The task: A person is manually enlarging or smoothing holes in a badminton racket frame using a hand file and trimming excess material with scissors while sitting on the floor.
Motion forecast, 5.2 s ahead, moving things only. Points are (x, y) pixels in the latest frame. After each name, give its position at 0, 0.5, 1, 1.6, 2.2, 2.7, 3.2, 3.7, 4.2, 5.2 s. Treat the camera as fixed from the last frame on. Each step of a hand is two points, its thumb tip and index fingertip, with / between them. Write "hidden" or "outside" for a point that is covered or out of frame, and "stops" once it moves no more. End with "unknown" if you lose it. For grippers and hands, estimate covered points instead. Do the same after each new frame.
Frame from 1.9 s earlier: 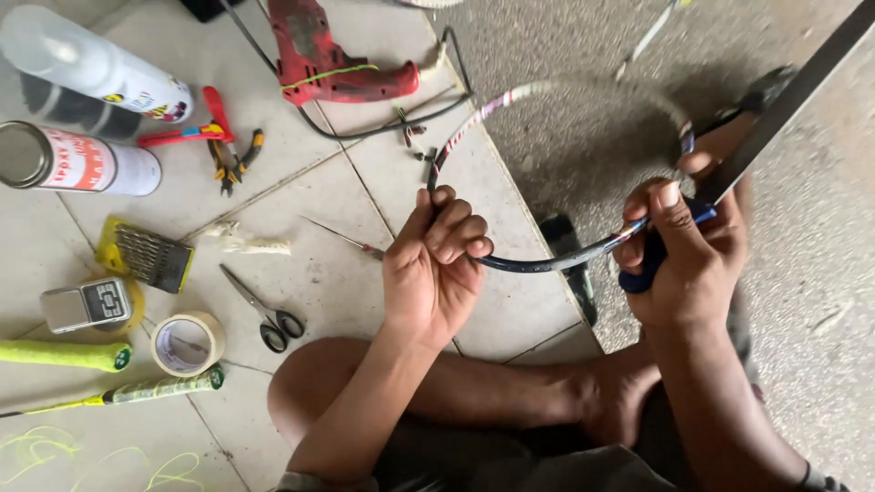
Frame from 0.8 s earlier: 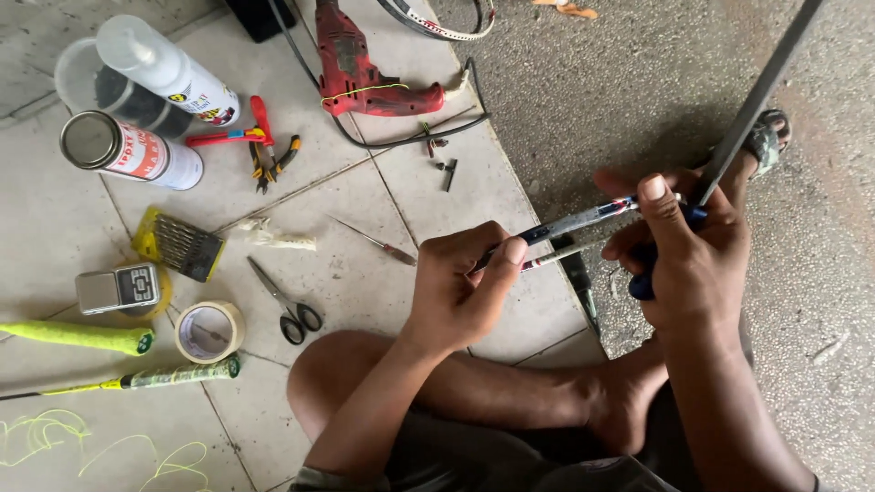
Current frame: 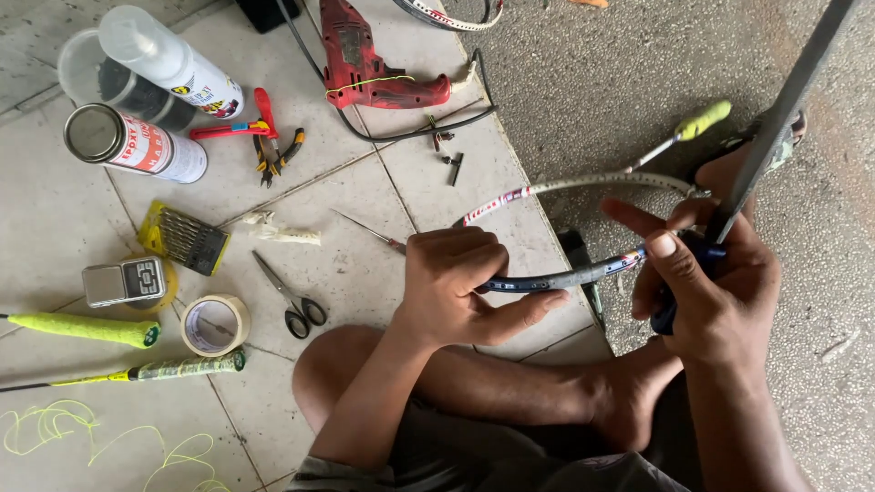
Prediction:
unstrung white and blue badminton racket: (615, 178) (636, 141) (637, 151) (614, 148) (588, 146) (590, 151) (589, 153) (590, 161) (593, 163) (595, 285)
metal hand file with blue handle: (759, 157) (757, 179) (750, 178) (716, 157) (658, 229) (573, 305) (636, 336) (609, 263) (575, 282) (577, 189)
left hand: (563, 291)/(476, 293) (585, 304)/(513, 328) (561, 278)/(522, 330) (556, 294)/(539, 291) (554, 265)/(531, 281) (560, 287)/(536, 309) (566, 300)/(542, 306) (569, 321)/(552, 317) (573, 318)/(550, 318) (560, 305)/(533, 306)
right hand: (652, 234)/(665, 234) (654, 254)/(673, 251) (658, 253)/(671, 258) (644, 220)/(653, 224) (656, 313)/(662, 257) (619, 366)/(606, 314) (671, 391)/(661, 352) (644, 334)/(639, 283) (608, 348)/(600, 293) (558, 215)/(573, 224)

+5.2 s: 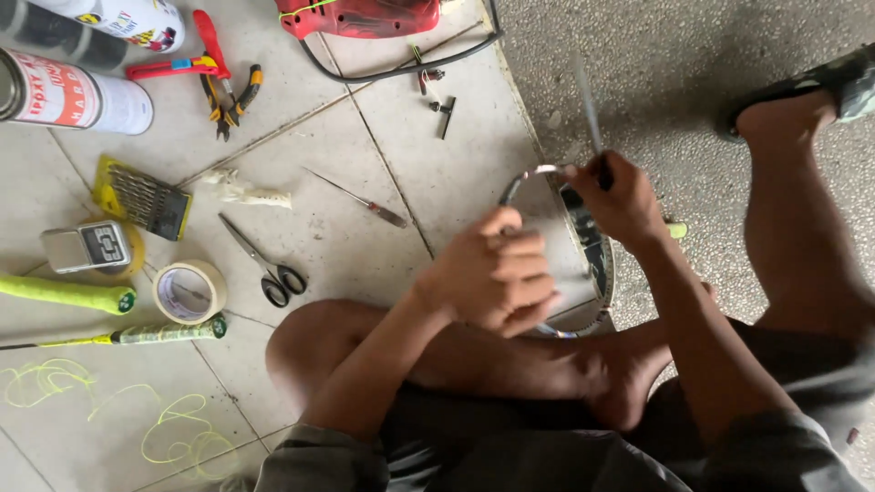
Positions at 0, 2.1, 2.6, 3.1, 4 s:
unstrung white and blue badminton racket: (602, 260) (561, 274) (572, 304) (584, 266) (578, 229)
metal hand file with blue handle: (595, 137) hidden hidden (621, 153) (580, 146)
left hand: (556, 295)/(526, 291) (510, 152)/(474, 194) (543, 153)/(539, 144) (554, 142)/(545, 145) (564, 130)/(543, 140)

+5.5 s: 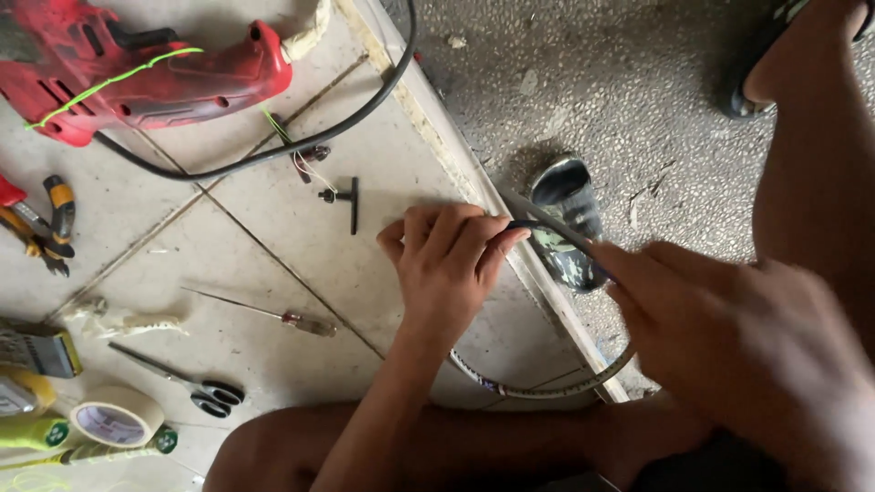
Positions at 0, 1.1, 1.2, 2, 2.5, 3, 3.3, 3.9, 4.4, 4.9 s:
metal hand file with blue handle: (571, 239) (560, 225) (581, 241) (565, 229) (557, 222) (564, 234) (565, 229) (561, 224) (590, 244) (580, 237)
right hand: (627, 290)/(599, 242) (595, 255)/(584, 242) (626, 297)/(612, 253) (613, 272)/(591, 237) (604, 267)/(584, 243) (621, 280)/(600, 264) (613, 272)/(596, 247) (604, 268)/(588, 240) (642, 303)/(620, 254) (636, 290)/(608, 244)

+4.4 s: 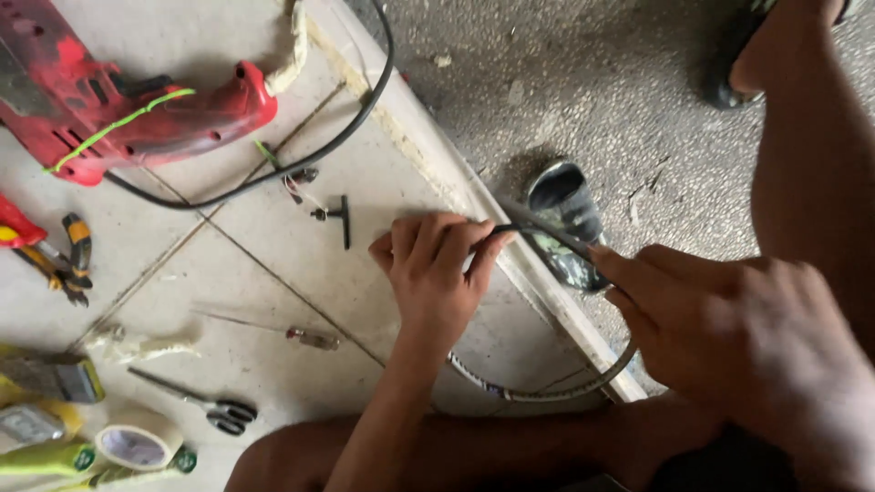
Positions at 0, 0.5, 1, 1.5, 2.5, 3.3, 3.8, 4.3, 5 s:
unstrung white and blue badminton racket: (550, 396) (544, 392) (547, 392) (555, 397) (543, 402) outside outside outside outside
metal hand file with blue handle: (567, 241) (559, 234) (552, 226) (551, 232) (554, 227) (723, 337) outside (778, 289) outside
left hand: (514, 231)/(488, 234) (514, 226)/(488, 229) (512, 230)/(488, 227) (510, 227)/(489, 232) (511, 226)/(488, 229) outside outside outside outside
right hand: (622, 294)/(597, 248) (617, 282)/(586, 239) (597, 268)/(581, 240) (619, 328)/(580, 249) (616, 281)/(586, 247) (641, 478)/(670, 475) outside (790, 418)/(833, 394) unknown

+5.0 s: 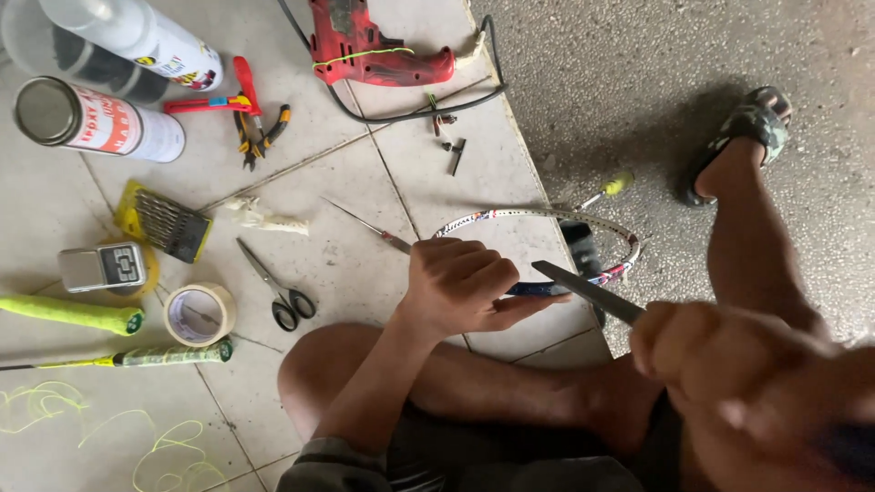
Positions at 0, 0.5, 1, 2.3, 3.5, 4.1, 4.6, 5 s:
unstrung white and blue badminton racket: (563, 213) (555, 204) (566, 202) (560, 185) (619, 121) (618, 116) (614, 105) (611, 108)
metal hand file with blue handle: (622, 309) (599, 294) hidden (680, 253) (793, 305) (599, 286) (630, 301) (576, 235)
left hand: (568, 295)/(484, 295) (566, 284)/(487, 289) (559, 272)/(487, 282) (540, 273)/(447, 265) (566, 262)/(521, 274) (579, 259)/(535, 279) (568, 245)/(524, 269) (575, 248)/(533, 268)
right hand: (811, 438)/(758, 430) (666, 357)/(682, 372) unknown

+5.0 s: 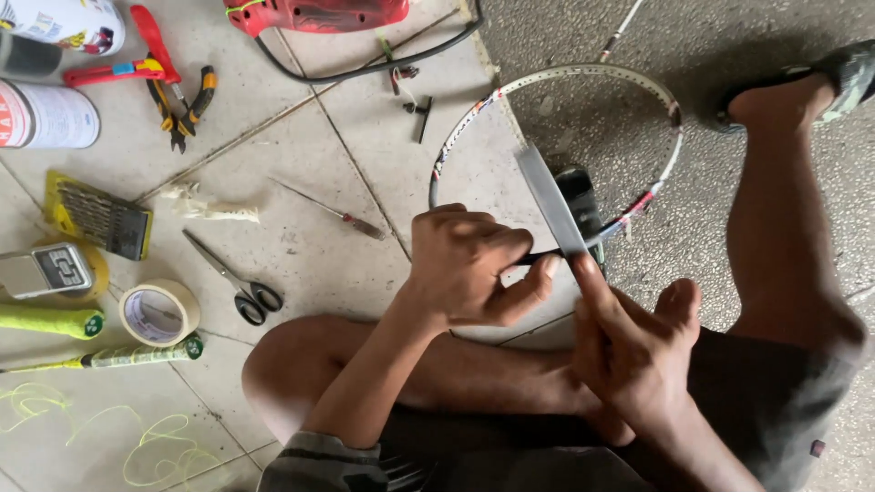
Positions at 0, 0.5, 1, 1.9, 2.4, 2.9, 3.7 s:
unstrung white and blue badminton racket: (602, 68) (596, 73) (604, 74) (575, 130) (560, 112) (558, 100) (559, 100)
metal hand file with blue handle: (561, 225) (578, 268) (595, 301) (728, 120) (636, 62) (523, 161) (536, 196)
left hand: (553, 257)/(505, 276) (550, 262)/(502, 280) (548, 267)/(499, 282) (455, 185)/(431, 110) (423, 93)/(431, 148) (407, 92)/(426, 147) (424, 110)/(431, 152)
right hand: (594, 300)/(586, 263) (603, 342)/(600, 302) (619, 383)/(628, 335) (652, 158)/(661, 132) (622, 143)/(663, 81) (564, 213)/(543, 182) (570, 238)/(561, 202)

